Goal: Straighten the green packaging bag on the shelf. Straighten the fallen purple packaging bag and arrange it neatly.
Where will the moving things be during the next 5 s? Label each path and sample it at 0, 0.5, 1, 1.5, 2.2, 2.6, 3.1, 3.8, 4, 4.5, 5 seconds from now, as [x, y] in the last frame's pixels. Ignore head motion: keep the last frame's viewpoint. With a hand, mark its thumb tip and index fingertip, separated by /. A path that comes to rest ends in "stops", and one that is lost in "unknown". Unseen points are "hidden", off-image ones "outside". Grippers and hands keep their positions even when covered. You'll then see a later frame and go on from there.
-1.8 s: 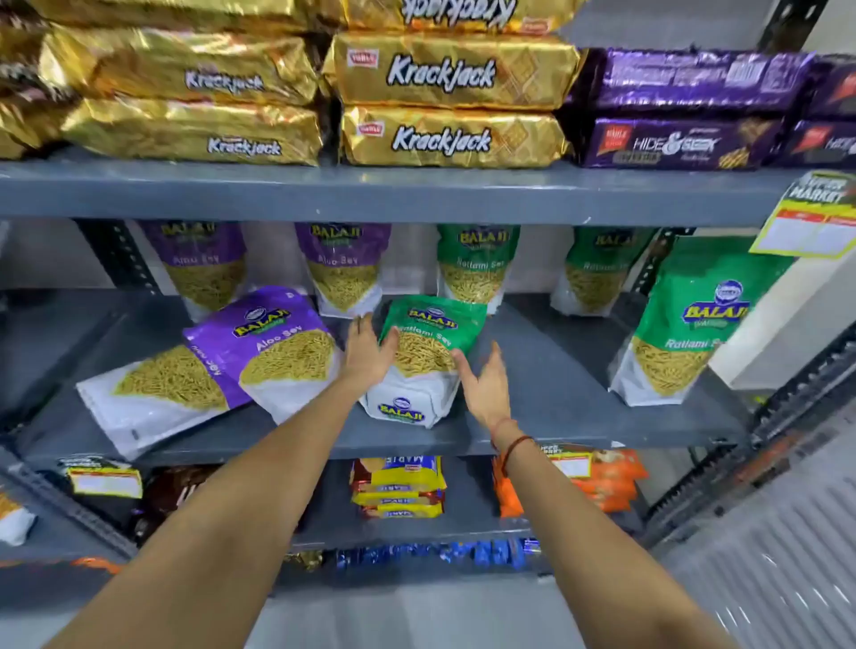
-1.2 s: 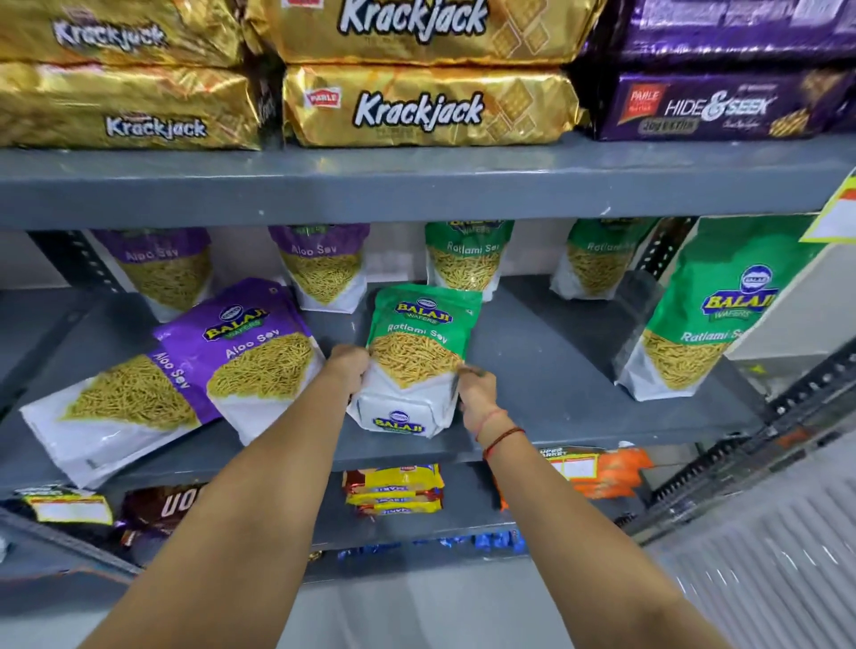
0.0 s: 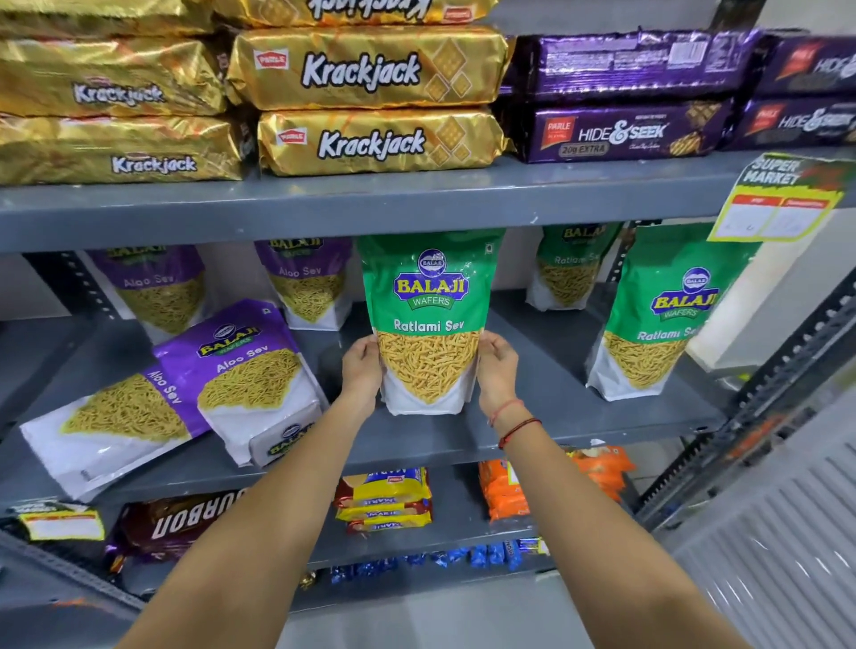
green Balaji Ratlami Sev pouch: [429, 318] [497, 319] [499, 325] [507, 320] stops
purple Balaji Aloo Sev pouch: [243, 377] [243, 377] [243, 377] [243, 377] [250, 377] [265, 343] [295, 338] [313, 335] stops
purple Balaji Aloo Sev pouch: [118, 419] [118, 419] [118, 419] [118, 419] [118, 419] [118, 419] [118, 419] [118, 419] [153, 402] [139, 419] [89, 388]
left hand: [370, 343]/[384, 340] [444, 341]/[458, 340] [483, 400]/[458, 373] [448, 390]/[417, 360] [254, 416]/[257, 428] [271, 435]/[263, 406] [301, 427]/[287, 384] [281, 405]/[262, 369] [170, 369]/[158, 353] [114, 415]/[102, 442] [82, 453]/[77, 442]
right hand: [483, 339]/[470, 340] [543, 334]/[534, 335] [526, 355]/[520, 351] [532, 358]/[534, 361] [285, 401]/[293, 403] [305, 424]/[317, 389] [328, 419]/[348, 376] [343, 412]/[372, 390] [257, 437]/[265, 423] [142, 433]/[160, 440] [121, 454]/[156, 409]

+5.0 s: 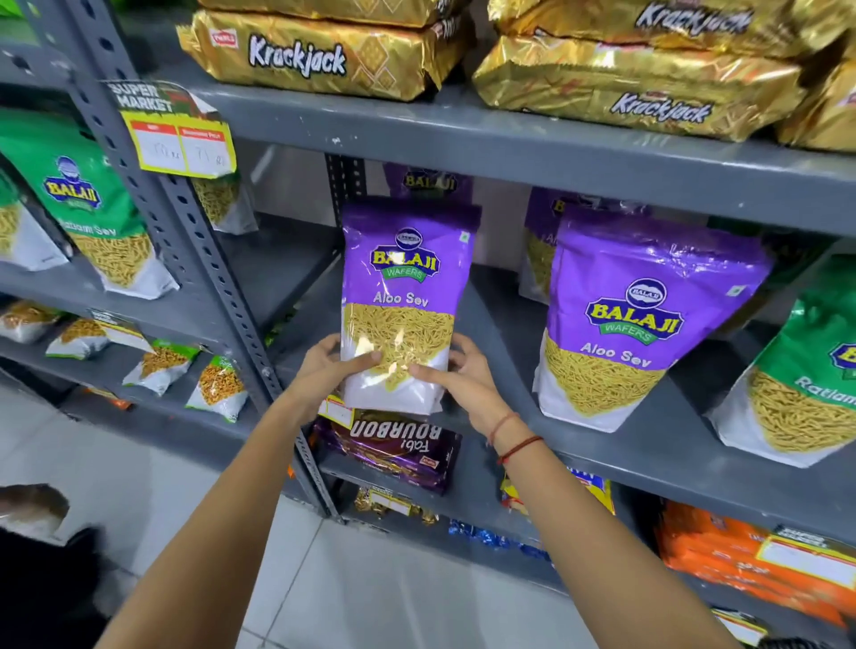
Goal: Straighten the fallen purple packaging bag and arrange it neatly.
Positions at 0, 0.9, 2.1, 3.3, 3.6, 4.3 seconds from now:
purple Balaji Aloo Sev pouch: [631, 321] [631, 321] [631, 321] [631, 321] [616, 323] [571, 314]
purple Balaji Aloo Sev pouch: [401, 305] [403, 281] [382, 265] [353, 278] stops
left hand: [379, 359]/[369, 346] [389, 350]/[373, 315] [360, 351]/[352, 322] [557, 418]/[524, 363] [549, 404]/[532, 371] [523, 398]/[508, 365]
right hand: [410, 372]/[431, 339] [416, 355]/[452, 331] [392, 359]/[414, 338] [585, 423]/[638, 402] [577, 409]/[613, 378] [551, 402]/[582, 373]

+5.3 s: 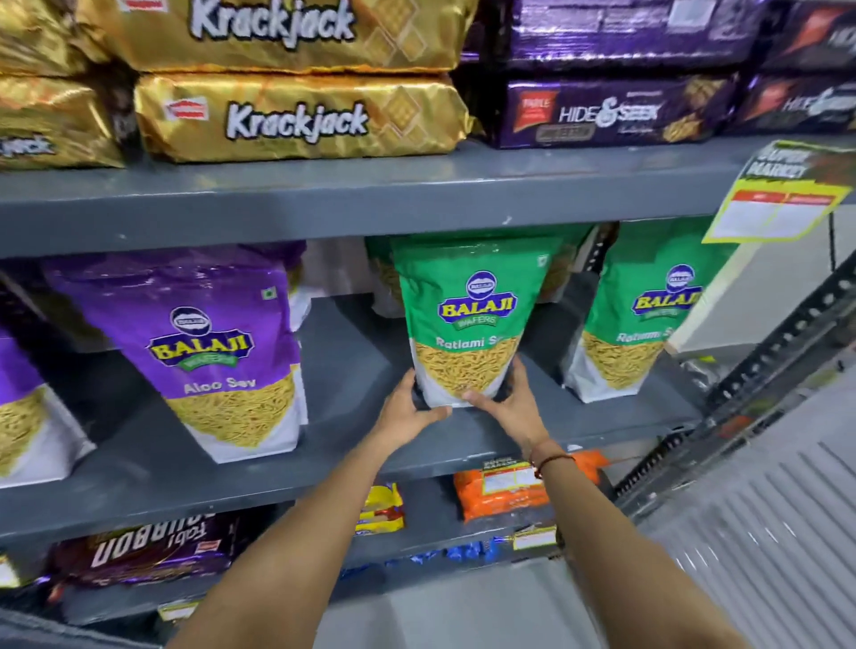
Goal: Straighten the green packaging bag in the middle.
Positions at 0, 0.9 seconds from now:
green Balaji Ratlami Sev pouch: [469, 321] [458, 335]
left hand: [450, 409]/[425, 370] [437, 416]/[415, 387]
right hand: [462, 393]/[494, 352] [456, 410]/[484, 378]

